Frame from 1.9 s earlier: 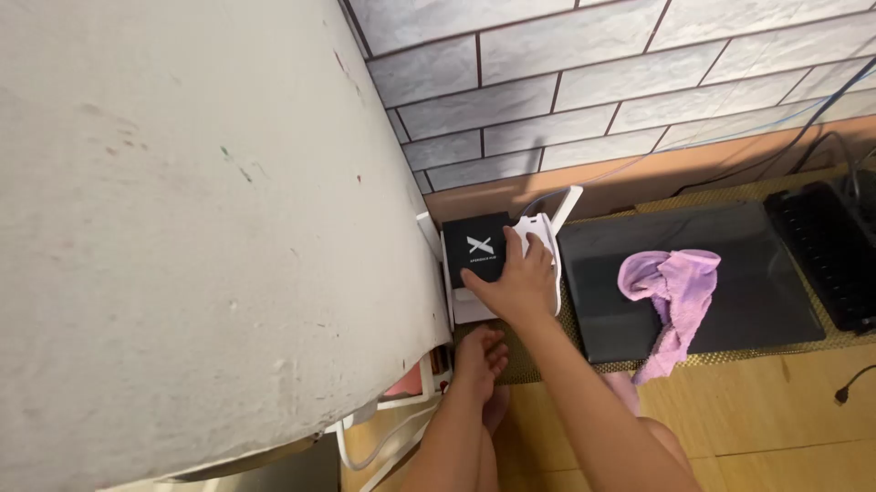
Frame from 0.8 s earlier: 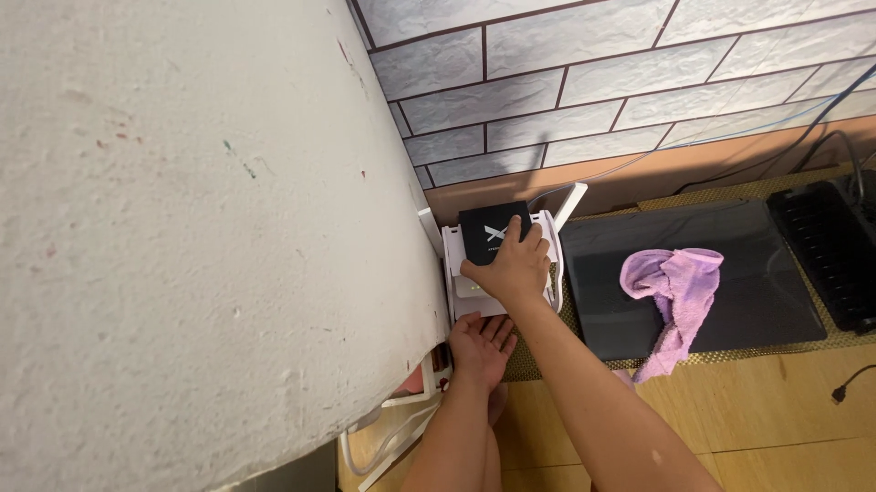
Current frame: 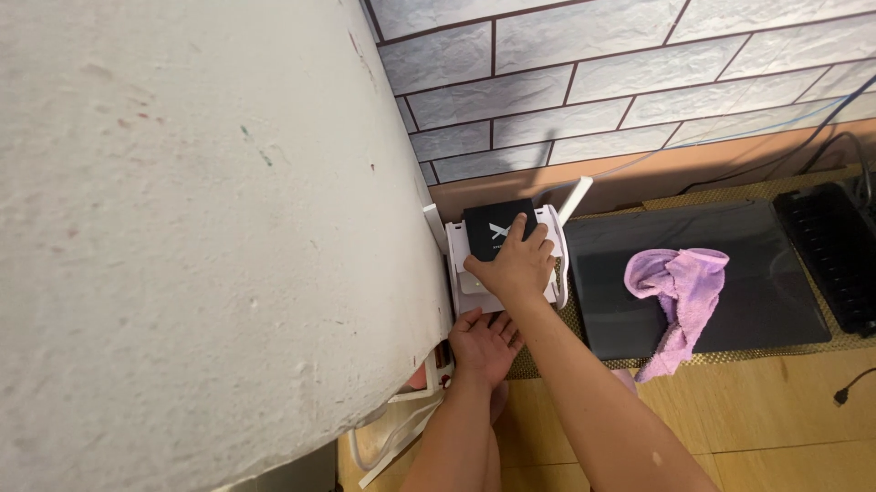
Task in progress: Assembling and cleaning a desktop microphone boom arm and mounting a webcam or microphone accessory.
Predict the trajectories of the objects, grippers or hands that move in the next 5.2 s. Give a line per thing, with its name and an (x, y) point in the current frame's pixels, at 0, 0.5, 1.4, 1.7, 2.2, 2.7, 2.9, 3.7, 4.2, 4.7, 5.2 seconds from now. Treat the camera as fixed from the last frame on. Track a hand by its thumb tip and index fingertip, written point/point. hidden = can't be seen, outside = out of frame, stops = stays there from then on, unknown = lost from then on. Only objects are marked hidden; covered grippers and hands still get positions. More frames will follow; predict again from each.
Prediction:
small black box with white X logo: (498, 232) (495, 231) (625, 203) (625, 203) (625, 203) hidden hidden hidden hidden hidden hidden
purple cleaning cloth: (680, 292) (680, 292) (609, 249) (870, 460) hidden hidden hidden hidden hidden hidden hidden
left hand: (477, 309)/(499, 303) (469, 311)/(484, 307) (518, 322)/(526, 320) (719, 320)/(707, 318) unknown
right hand: (469, 266)/(525, 217) (467, 258)/(522, 211) (612, 281)/(623, 243) outside unknown

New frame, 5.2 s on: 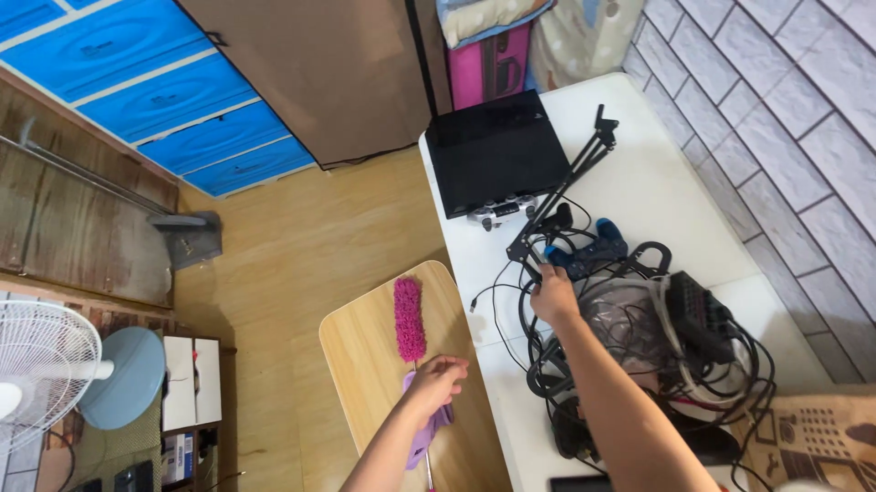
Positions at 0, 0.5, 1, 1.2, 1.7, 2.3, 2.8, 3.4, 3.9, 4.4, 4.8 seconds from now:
black microphone boom arm with pop filter and webcam: (521, 247) (519, 247) (547, 227) (553, 224) (638, 220) (654, 269) (713, 275) (754, 225) (732, 232) (709, 240) (691, 231)
left hand: (461, 370)/(465, 366) (453, 370)/(458, 367) (453, 366)/(458, 363) (457, 363)/(462, 359) (491, 369)/(494, 365) (592, 394)/(586, 395) (640, 410)/(637, 402) (702, 357)/(699, 352) (656, 306)/(656, 311) (622, 307)/(626, 315) (607, 296)/(618, 308)
right hand: (535, 285)/(538, 262) (539, 303)/(557, 271) (553, 278)/(577, 257) (556, 275)/(584, 252) (614, 268)/(649, 250) (631, 299)/(669, 278) (685, 299)/(702, 264) (739, 211)/(752, 204) (705, 228)/(729, 214) (698, 270)/(704, 211) (679, 202)/(710, 184)

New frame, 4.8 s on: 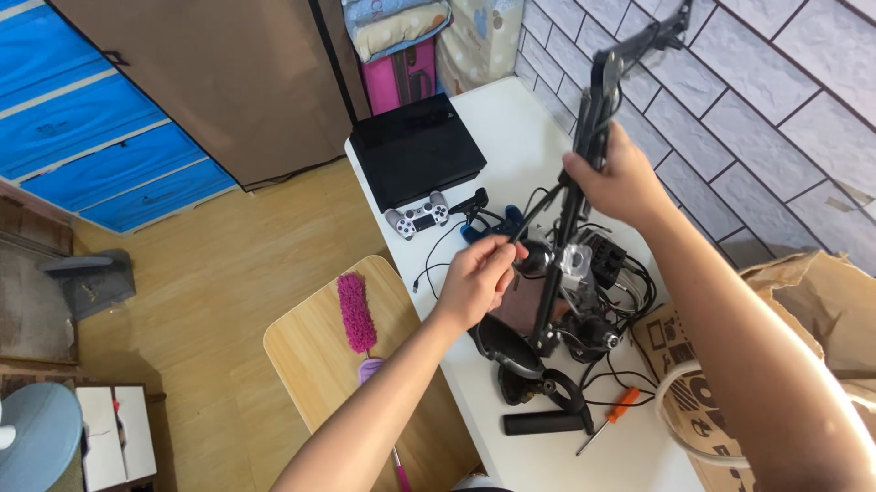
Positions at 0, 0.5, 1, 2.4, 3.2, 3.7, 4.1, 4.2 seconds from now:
black microphone boom arm with pop filter and webcam: (578, 184) (559, 184) (528, 233) (364, 294) (326, 325) (326, 389) (328, 394) (325, 401)
microphone wrapped in clear plastic: (576, 274) (576, 274) (576, 274) (580, 265) (564, 278) (551, 299) (553, 285) (556, 292)
left hand: (511, 248)/(523, 259) (519, 211)/(529, 211) (551, 252)/(549, 245) (400, 321)/(409, 307) (360, 360)/(373, 341) (329, 385)/(352, 374) (339, 404)/(357, 385) (338, 412)/(354, 389)
right hand: (567, 160)/(592, 144) (550, 132)/(577, 107) (505, 199)/(517, 180) (594, 293)/(581, 302) (588, 310)/(597, 288) (563, 376)/(596, 330) (580, 388)/(566, 348) (570, 395)/(546, 352)

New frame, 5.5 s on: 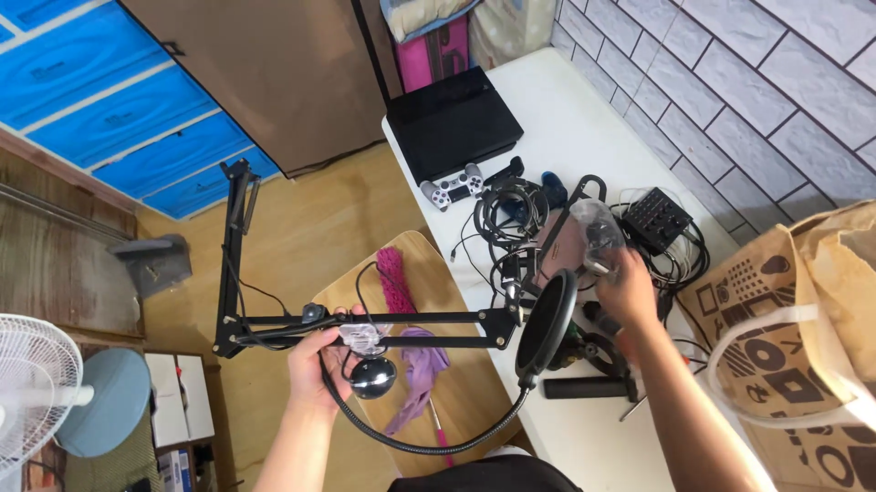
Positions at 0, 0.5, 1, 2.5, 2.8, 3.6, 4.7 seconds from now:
purple cleaning cloth: (420, 369) (420, 369) (420, 369) (420, 369) (420, 369) (458, 347) (325, 295)
black microphone boom arm with pop filter and webcam: (315, 329) (325, 326) (335, 334) (337, 332) (341, 350) (235, 417) (243, 423)
microphone wrapped in clear plastic: (597, 235) (601, 258) (608, 300) (608, 300) (608, 300) hidden hidden
left hand: (333, 331)/(342, 316) (357, 326)/(365, 311) (373, 345)/(381, 327) (359, 313)/(375, 315) (363, 331)/(376, 334) (277, 412)/(289, 391) (315, 439)/(301, 429)
right hand: (607, 277)/(605, 253) (530, 269)/(527, 257) (647, 2)/outside (465, 451)/(475, 429) (452, 478)/(456, 482) (481, 366)/(468, 361) (319, 265)/(294, 272)

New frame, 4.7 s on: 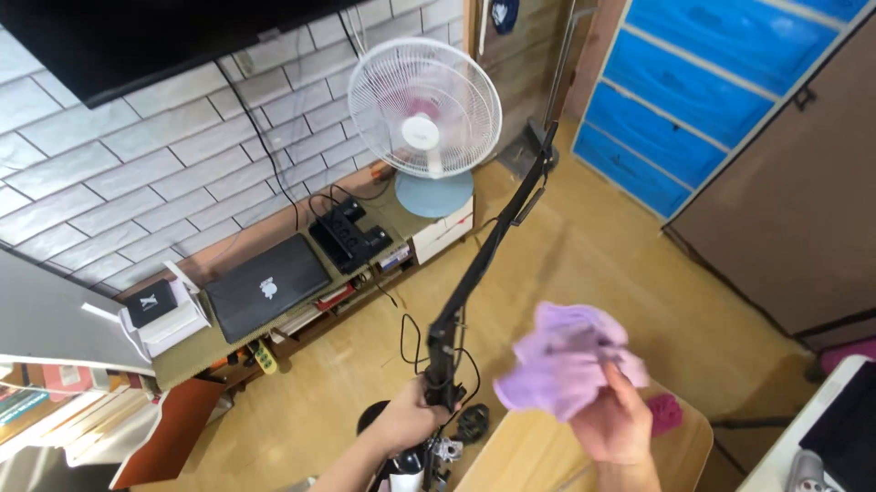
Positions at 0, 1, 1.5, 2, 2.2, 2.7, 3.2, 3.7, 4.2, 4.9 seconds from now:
purple cleaning cloth: (568, 359) (339, 302) (315, 198) (264, 238) (242, 224) (130, 204) (219, 231) (179, 208) (219, 222) (201, 207)
black microphone boom arm with pop filter and webcam: (442, 342) (261, 290) (241, 264) (187, 265) (156, 270) (151, 255) (119, 255) (128, 251) (122, 248) (92, 261)
left hand: (452, 412)/(452, 390) (213, 303)/(212, 273) (201, 274)/(201, 267) (151, 278)/(164, 267) (129, 293)/(151, 272) (147, 276)/(150, 275) (102, 289)/(108, 289) (122, 279)/(126, 285) (114, 281)/(119, 284) (89, 289)/(90, 292)
right hand: (612, 368)/(585, 336) (327, 245)/(342, 272) (296, 206)/(294, 217) (234, 208)/(270, 239) (200, 209)/(243, 238) (119, 212)/(119, 200) (211, 179)/(224, 191) (192, 195)/(183, 174) (238, 197)/(228, 190) (204, 189)/(193, 167)

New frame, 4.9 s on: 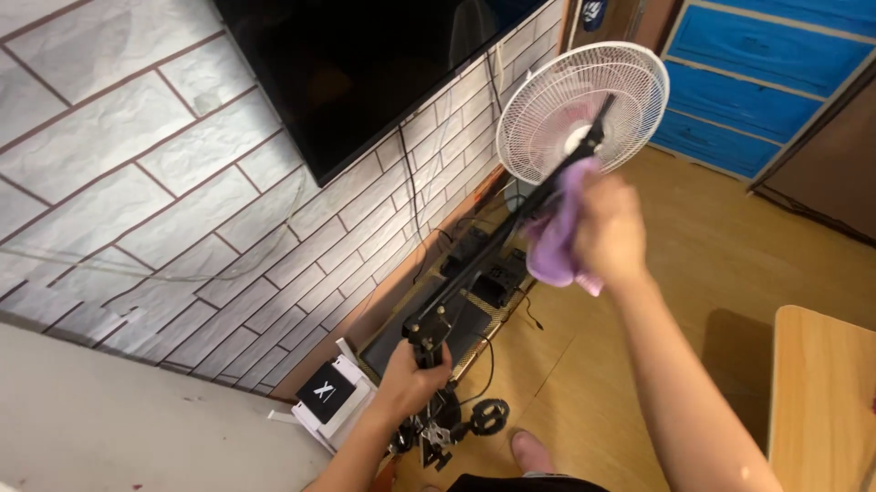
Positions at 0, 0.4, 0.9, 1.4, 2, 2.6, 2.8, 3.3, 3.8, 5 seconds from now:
purple cleaning cloth: (558, 232) (490, 259) (540, 245) (528, 309) (772, 417) (654, 398) (658, 403) (644, 395) (716, 433) (645, 363)
black microphone boom arm with pop filter and webcam: (431, 325) (446, 298) (410, 267) (439, 258) (542, 267) (590, 254) (597, 254) (612, 252) (586, 236) (656, 283)
left hand: (447, 360)/(444, 365) (464, 338)/(463, 332) (450, 287)/(452, 295) (485, 264)/(485, 275) (580, 293)/(573, 309) (623, 277)/(613, 286) (631, 280)/(622, 287) (638, 283)/(631, 291) (619, 266)/(616, 275) (684, 287)/(681, 302)
right hand: (584, 208)/(574, 182) (498, 271)/(491, 274) (585, 265)/(545, 234) (529, 358)/(523, 326) (871, 433)/(805, 392) (637, 379)/(627, 362) (629, 369)/(625, 360) (630, 371)/(620, 348) (691, 404)/(681, 391) (680, 309)/(658, 294)

